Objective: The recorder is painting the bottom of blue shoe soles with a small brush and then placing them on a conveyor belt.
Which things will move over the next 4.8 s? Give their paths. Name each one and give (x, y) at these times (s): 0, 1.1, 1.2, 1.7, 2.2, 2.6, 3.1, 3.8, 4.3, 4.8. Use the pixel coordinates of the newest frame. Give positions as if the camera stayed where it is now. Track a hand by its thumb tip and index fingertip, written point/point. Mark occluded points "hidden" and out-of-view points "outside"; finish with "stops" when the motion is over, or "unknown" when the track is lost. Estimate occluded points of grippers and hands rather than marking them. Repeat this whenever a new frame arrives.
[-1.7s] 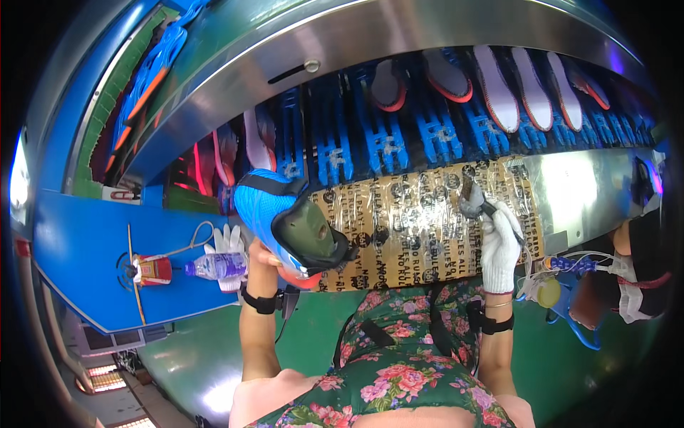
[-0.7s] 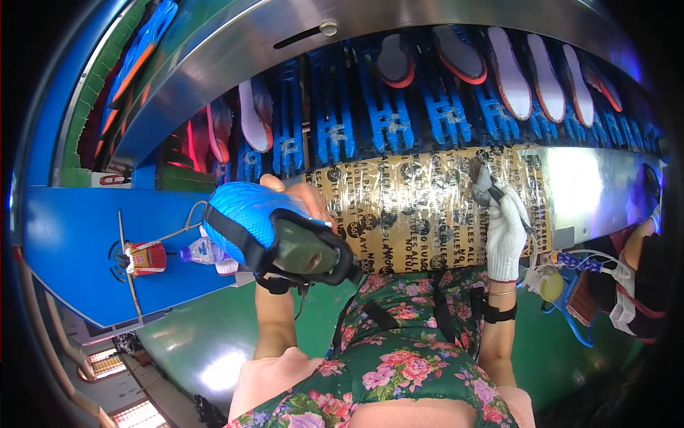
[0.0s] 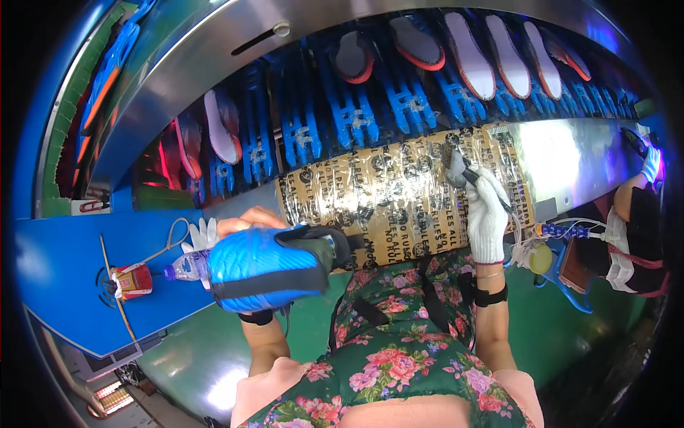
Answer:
small glue brush with hose: (472, 178) (476, 180) (468, 176) (479, 181) (475, 186) (477, 195) (480, 192) (458, 220) (465, 219) (465, 243)
blue shoe upper on green last: (273, 265) (258, 129) (252, 130) (255, 127) (257, 123) stops
blue sole with orange edge: hidden hidden hidden hidden hidden hidden (378, 6) (420, 230) (425, 230) (420, 236)
left hand: (266, 259)/(247, 216) (259, 109)/(233, 95) (248, 99)/(225, 83) unknown
right hand: (483, 183)/(481, 169) (481, 182)/(480, 172) (472, 178)/(472, 167) (478, 182)/(476, 171) (474, 186)/(472, 176) (477, 197)/(476, 186) (481, 192)/(482, 179) (460, 225)/(459, 205) (461, 233)/(467, 216) (454, 261)/(460, 247)

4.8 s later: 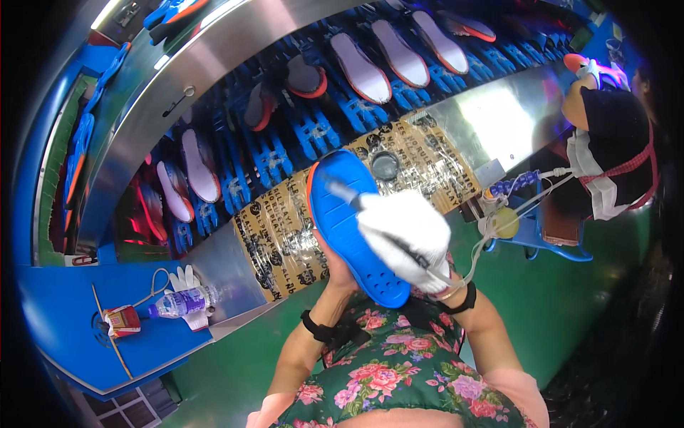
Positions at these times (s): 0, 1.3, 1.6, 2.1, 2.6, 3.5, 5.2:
small glue brush with hose: (374, 214) (366, 234) (365, 243) (360, 271) (364, 267) (382, 225) (374, 226)
blue sole with orange edge: (355, 230) (317, 200) (309, 197) (303, 195) (314, 194) (300, 180) (336, 219)
left hand: (309, 230)/(347, 204) (276, 207)/(348, 207) (275, 205)/(338, 198) (260, 206)/(318, 190) (262, 188)/(331, 179) (274, 186)/(299, 163) (313, 231)/(346, 208)
right hand: (373, 235)/(365, 217) (369, 254)/(359, 243) (367, 259)/(363, 247) (363, 280)/(357, 272) (366, 282)/(358, 274) (387, 225)/(377, 215) (378, 244)/(376, 229)

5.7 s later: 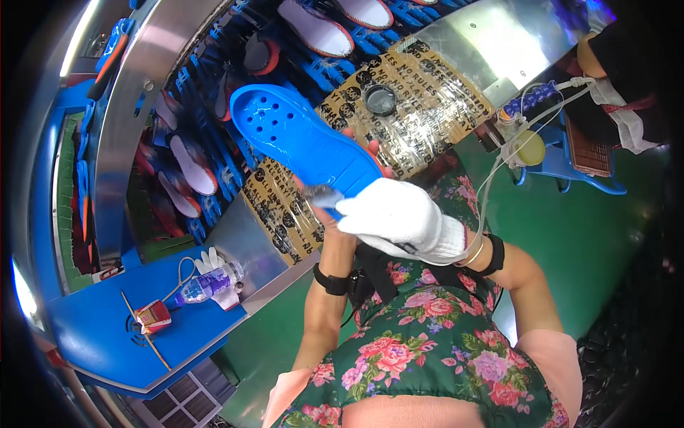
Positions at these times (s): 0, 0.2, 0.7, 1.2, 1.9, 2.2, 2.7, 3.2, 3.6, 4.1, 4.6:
small glue brush with hose: (358, 211) (359, 198) (363, 234) (364, 244) (368, 224) (372, 255) (367, 240) (377, 166) (401, 168) (405, 140) (390, 165)
blue sole with orange edge: (308, 148) (298, 153) (300, 151) (307, 138) (351, 140) (360, 146) (335, 134) (346, 154) (310, 146) (131, 15) (129, 18)
left hand: (286, 181)/(349, 133) (276, 178)/(334, 128) (269, 176)/(329, 129) (270, 172)/(334, 125) (290, 163)/(359, 145) (300, 163)/(363, 152) (285, 158)/(351, 135) (307, 165)/(356, 148) (267, 180)/(326, 138) (79, 82)/(134, 3) (132, 30)/(74, 62)
right hand: (360, 227)/(347, 218) (366, 218)/(356, 209) (373, 247)/(363, 238) (367, 260)/(359, 252) (378, 241)/(367, 234) (387, 270)/(373, 268) (370, 251)/(363, 240) (379, 187)/(360, 181) (416, 169)/(402, 154) (412, 140)/(402, 129) (394, 164)/(385, 155)

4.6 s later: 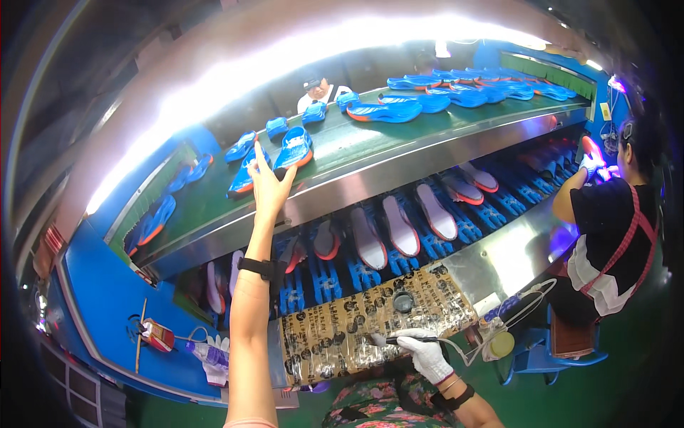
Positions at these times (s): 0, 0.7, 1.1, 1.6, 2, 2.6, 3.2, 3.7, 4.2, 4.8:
small glue brush with hose: (398, 340) (419, 330) (423, 333) (429, 325) (431, 311) (393, 309) (373, 333) (379, 331) (367, 355) (369, 364)
blue sole with orange edge: (385, 110) (384, 114) (387, 108) (349, 169) (365, 330) (387, 336) (374, 332) (361, 328) (347, 314) (345, 311)
left hand: (297, 169)/(253, 142) (428, 128)/(405, 103) (393, 123)/(382, 106) (319, 219)/(327, 190) (357, 335)/(374, 324) (346, 324)/(387, 314) (340, 324)/(374, 316) (321, 316)/(358, 306) (311, 309)/(369, 306) (306, 303)/(361, 302)
right hand: (400, 341)/(397, 333) (424, 329)/(420, 323) (423, 334)/(420, 328) (426, 324)/(422, 318) (434, 310)/(430, 300) (395, 319)/(393, 307) (374, 346)/(368, 336) (381, 345)/(378, 334) (368, 367)/(366, 357) (366, 371)/(362, 364)

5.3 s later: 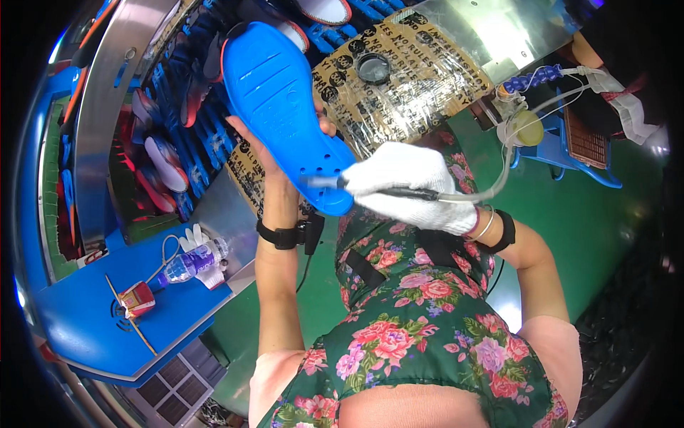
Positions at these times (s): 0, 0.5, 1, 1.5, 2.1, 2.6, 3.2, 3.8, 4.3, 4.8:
small glue brush with hose: (358, 186) (357, 218) (375, 148) (357, 146) (338, 110) (341, 147) (344, 184) (351, 194) (352, 193) (358, 210)
blue sole with orange edge: (286, 118) (326, 124) (284, 120) (317, 179) (351, 141) (317, 128) (286, 106) (295, 98) (321, 100) (345, 105)
left hand: (221, 125)/(303, 83) (258, 100)/(341, 97) (249, 126)/(283, 97) (276, 200)/(327, 160) (326, 168)/(366, 140) (292, 150)/(337, 110) (262, 138)/(329, 89) (248, 136)/(332, 81) (262, 113)/(348, 88) (281, 113)/(352, 101)
right hand: (365, 199)/(358, 188) (363, 234)/(352, 232) (388, 147)/(374, 134) (366, 148)/(355, 130) (349, 146)/(320, 131) (355, 163)/(344, 147) (352, 200)/(342, 192) (362, 208)/(353, 195) (364, 211)/(353, 206) (377, 224)/(362, 218)

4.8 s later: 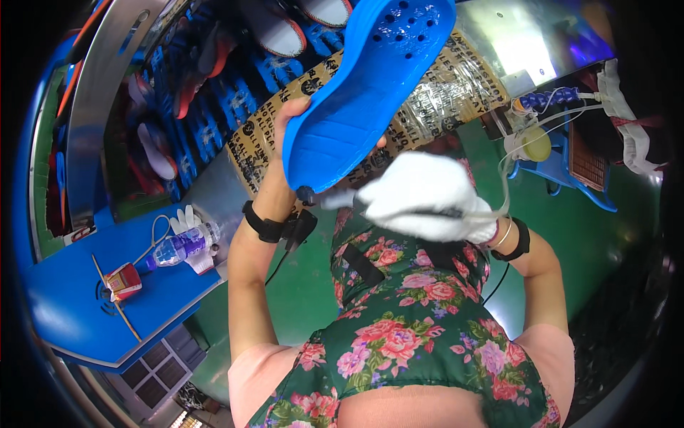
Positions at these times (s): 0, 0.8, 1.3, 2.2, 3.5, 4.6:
small glue brush with hose: (371, 205) (389, 70) (448, 89) (420, 107) (402, 118) (380, 94)
blue sole with orange edge: (361, 94) (342, 105) hidden hidden hidden hidden
left hand: (295, 94)/(371, 92) (302, 114)/(370, 104) unknown
right hand: (388, 222)/(376, 214) (390, 93)/(382, 77) (459, 98)/(451, 77) (424, 109)/(415, 100) (405, 117)/(399, 107) (383, 108)/(380, 79)

